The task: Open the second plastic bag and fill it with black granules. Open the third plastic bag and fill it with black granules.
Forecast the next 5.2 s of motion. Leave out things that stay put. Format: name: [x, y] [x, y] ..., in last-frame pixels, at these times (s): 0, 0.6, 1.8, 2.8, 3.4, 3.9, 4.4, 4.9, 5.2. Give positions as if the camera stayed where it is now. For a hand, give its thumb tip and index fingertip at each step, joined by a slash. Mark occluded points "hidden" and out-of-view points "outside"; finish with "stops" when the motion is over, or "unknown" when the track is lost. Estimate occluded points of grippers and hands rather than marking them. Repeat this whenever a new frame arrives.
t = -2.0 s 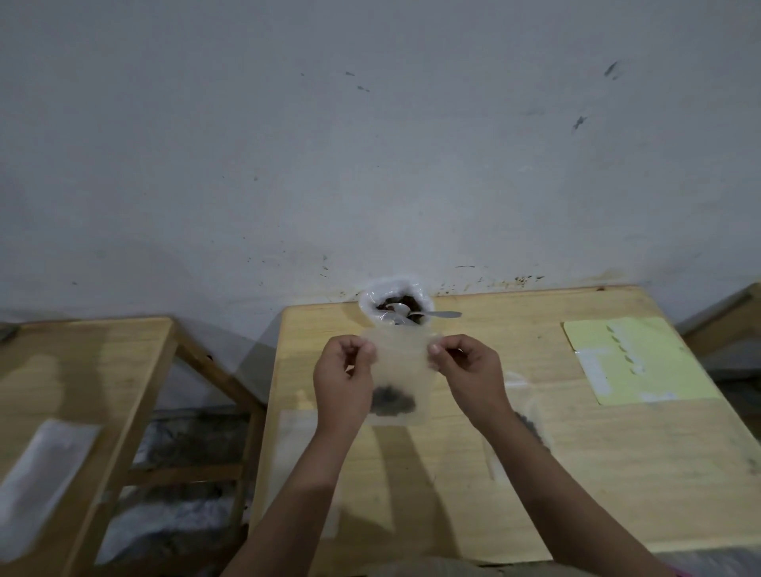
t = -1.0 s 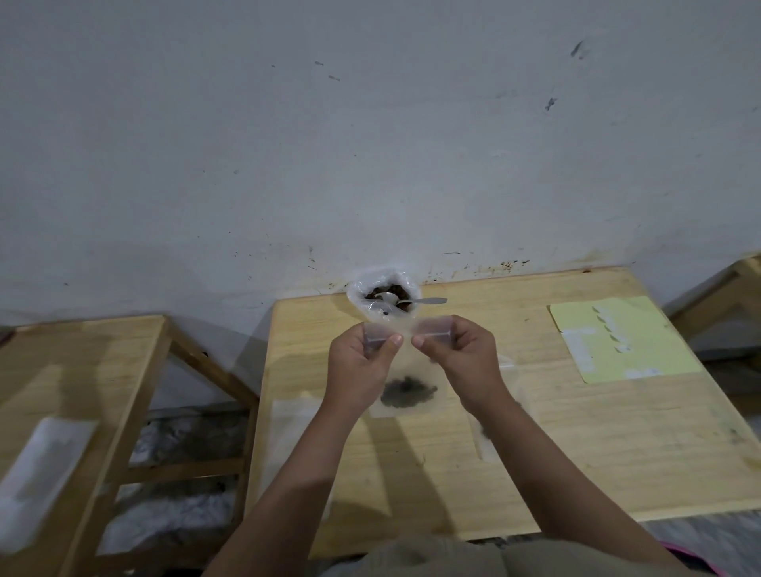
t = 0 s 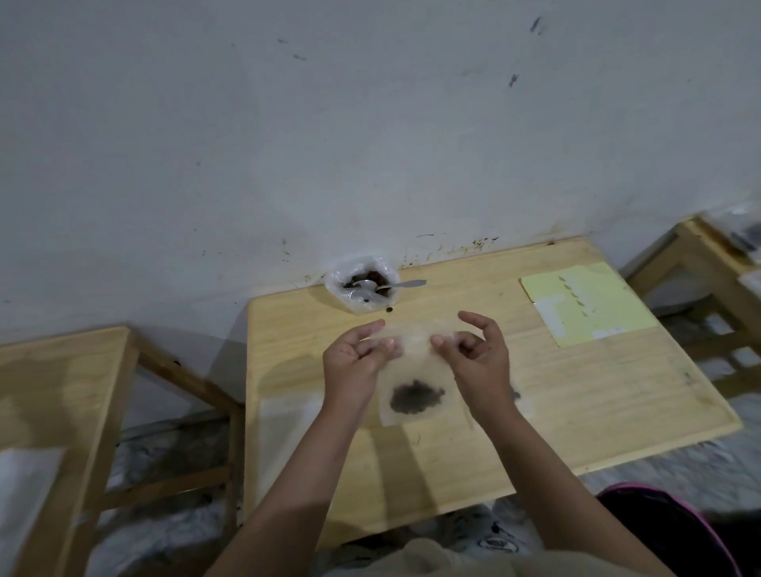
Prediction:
translucent zip bag: [415, 372] [491, 374] stops
translucent zip bag: [285, 446] [285, 446] [299, 452] [311, 425] [370, 330] [369, 342] [364, 348] [306, 359] [355, 360]
left hand: [393, 342]/[383, 322] [478, 389]/[464, 354] [298, 450]/[273, 433] [279, 406]/[282, 376] [368, 318]/[368, 299] [360, 316]/[356, 307] [361, 312]/[346, 309] [365, 315]/[365, 302] [367, 315]/[361, 304]
right hand: [436, 341]/[456, 318] [504, 362]/[503, 346] [329, 422]/[334, 428] [335, 362]/[333, 364] [377, 326]/[381, 331] [376, 319]/[377, 324] [368, 320]/[373, 323] [381, 314]/[373, 312] [384, 315]/[371, 315]

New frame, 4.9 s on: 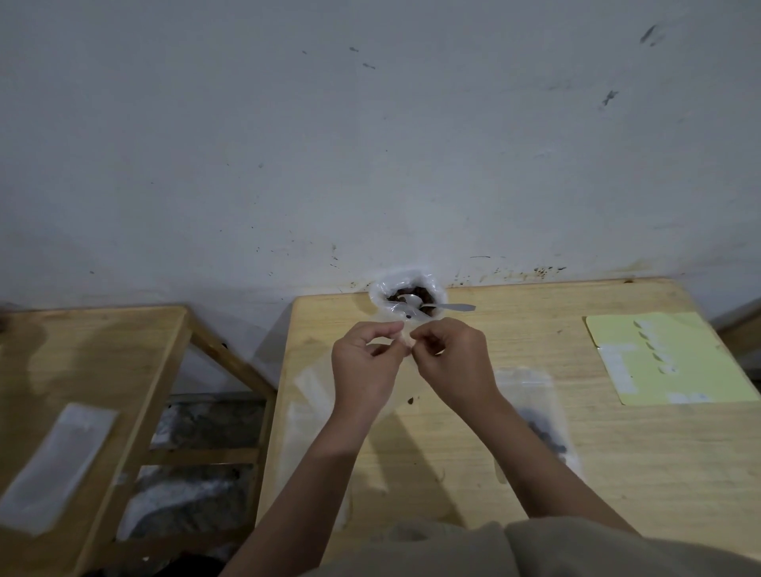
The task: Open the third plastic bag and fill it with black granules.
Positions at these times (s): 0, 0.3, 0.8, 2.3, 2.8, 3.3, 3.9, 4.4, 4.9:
translucent zip bag: [337, 375] [387, 385] [388, 407] [412, 350] [402, 362] [388, 340] [403, 330] stops
metal spoon: [436, 306] [436, 306] [436, 306] [436, 306] [436, 306] [436, 306] [436, 289] [437, 302] [443, 305]
left hand: [403, 340]/[404, 327] [405, 340]/[400, 328] [402, 356]/[406, 344] [433, 391]/[376, 319] [426, 387]/[386, 330] [411, 360]/[370, 320] [428, 348]/[399, 305] stops
right hand: [420, 341]/[412, 338] [423, 343]/[409, 341] [427, 344]/[412, 342] [424, 342]/[439, 319] [403, 365]/[420, 337] [460, 305]/[481, 307] [451, 288]/[448, 285] [462, 302]/[453, 300] [466, 303]/[453, 304]

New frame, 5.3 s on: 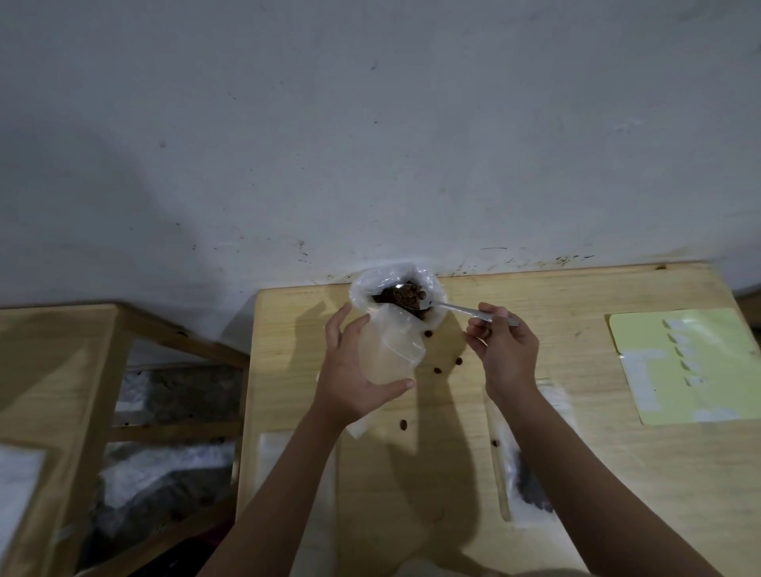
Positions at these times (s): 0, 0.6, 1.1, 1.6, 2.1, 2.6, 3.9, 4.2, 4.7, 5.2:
translucent zip bag: [386, 353] [374, 346] [386, 346] [384, 346] [378, 356] [369, 346] [378, 346] [375, 353] [374, 351] [371, 346]
metal spoon: [455, 308] [455, 305] [432, 308] [437, 307] [462, 315] [460, 310] [448, 307] [453, 317] [460, 308] [428, 307]
left hand: [416, 386]/[373, 319] [409, 369]/[360, 307] [413, 372]/[372, 305] [414, 371]/[370, 310] [408, 380]/[362, 318] [398, 364]/[348, 309] [403, 367]/[364, 310] [406, 372]/[362, 311] [405, 372]/[352, 313] [402, 364]/[342, 302]
right hand: [499, 308]/[479, 309] [494, 303]/[474, 299] [460, 313]/[444, 310] [472, 310]/[453, 310] [504, 315]/[484, 317] [502, 309]/[482, 308] [489, 309]/[469, 309] [502, 315]/[482, 318] [502, 313]/[484, 310] [455, 310]/[457, 302]

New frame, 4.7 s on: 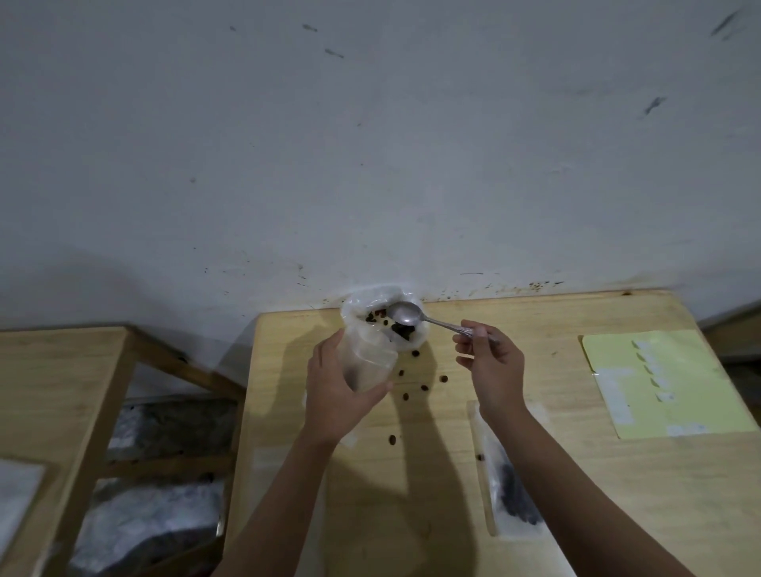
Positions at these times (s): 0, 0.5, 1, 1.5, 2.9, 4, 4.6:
translucent zip bag: [364, 364] [361, 360] [394, 377] [456, 441] [579, 465] [548, 451] [536, 474]
metal spoon: [441, 324] [415, 327] stops
left hand: [392, 384]/[345, 330] [389, 376]/[335, 320] [433, 401]/[360, 320] [417, 397]/[418, 399] [567, 422]/[568, 418] [513, 411]/[514, 413] [515, 465]/[488, 427]
right hand: [478, 328]/[462, 325] [439, 329]/[441, 322] [420, 373]/[422, 370] [491, 398]/[493, 404] [587, 423]/[595, 421] [564, 440]/[577, 441] [557, 454]/[577, 433]

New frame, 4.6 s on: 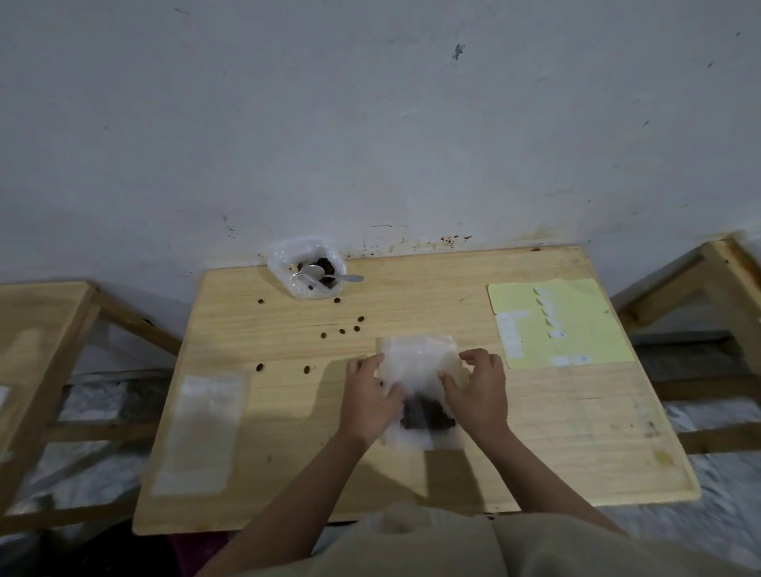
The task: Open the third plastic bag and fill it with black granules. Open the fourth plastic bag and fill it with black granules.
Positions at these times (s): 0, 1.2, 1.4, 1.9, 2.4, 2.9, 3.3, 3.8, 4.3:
translucent zip bag: [202, 433] [209, 430] [209, 421] [260, 341] [276, 329] [276, 323] [272, 337] [274, 342] [281, 347]
left hand: [400, 380]/[383, 352] [202, 422]/[192, 401] [184, 393]/[173, 374] [236, 320]/[222, 308] [258, 313]/[252, 306] [267, 308]/[257, 302] [264, 317]/[260, 305] [253, 324]/[264, 309] [261, 332]/[266, 324]
right hand: [441, 373]/[462, 357] [231, 391]/[227, 391] [235, 380]/[234, 375] [279, 316]/[283, 326] [271, 324]/[282, 333] [286, 318]/[276, 315] [283, 322]/[271, 320] [288, 328]/[276, 322] [298, 317]/[288, 312]

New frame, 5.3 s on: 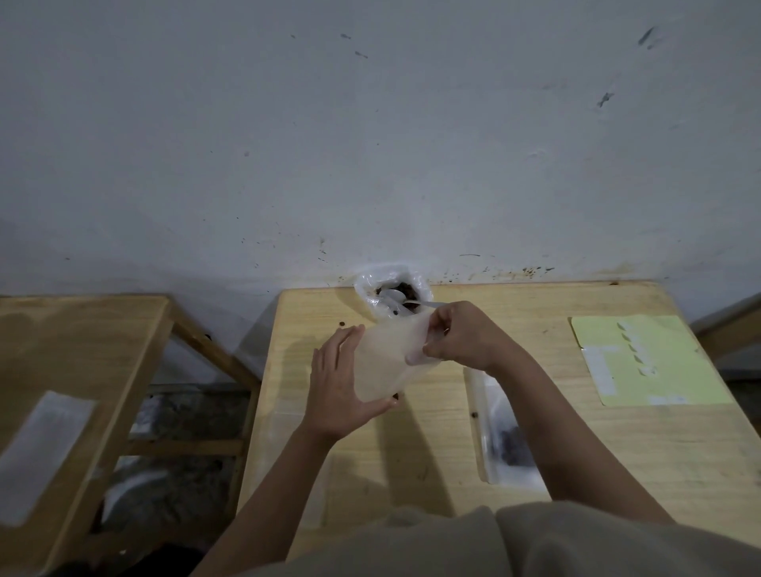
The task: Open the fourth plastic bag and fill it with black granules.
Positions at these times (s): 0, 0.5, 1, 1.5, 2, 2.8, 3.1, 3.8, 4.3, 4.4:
translucent zip bag: [388, 356] [384, 343] [379, 324] [390, 321] [392, 317] [375, 323] [372, 324] [380, 318] [367, 325] [368, 325]
metal spoon: [414, 302] [414, 302] [413, 295] [425, 300] [440, 303] [448, 301] [446, 288] [429, 310] [442, 300] [443, 301]
left hand: [400, 400]/[358, 326] [394, 373]/[360, 319] [391, 350]/[361, 307] [401, 347]/[379, 301] [402, 344]/[380, 291] [387, 350]/[361, 296] [388, 349]/[358, 301] [398, 341]/[366, 299] [383, 349]/[351, 302] [384, 350]/[350, 301]
right hand: [415, 354]/[427, 341] [404, 318]/[419, 330] [426, 289]/[423, 287] [436, 309]/[431, 298] [456, 303]/[448, 301] [475, 295]/[460, 294] [470, 288]/[457, 282] [447, 307]/[437, 305] [471, 298]/[457, 297] [470, 297]/[457, 297]

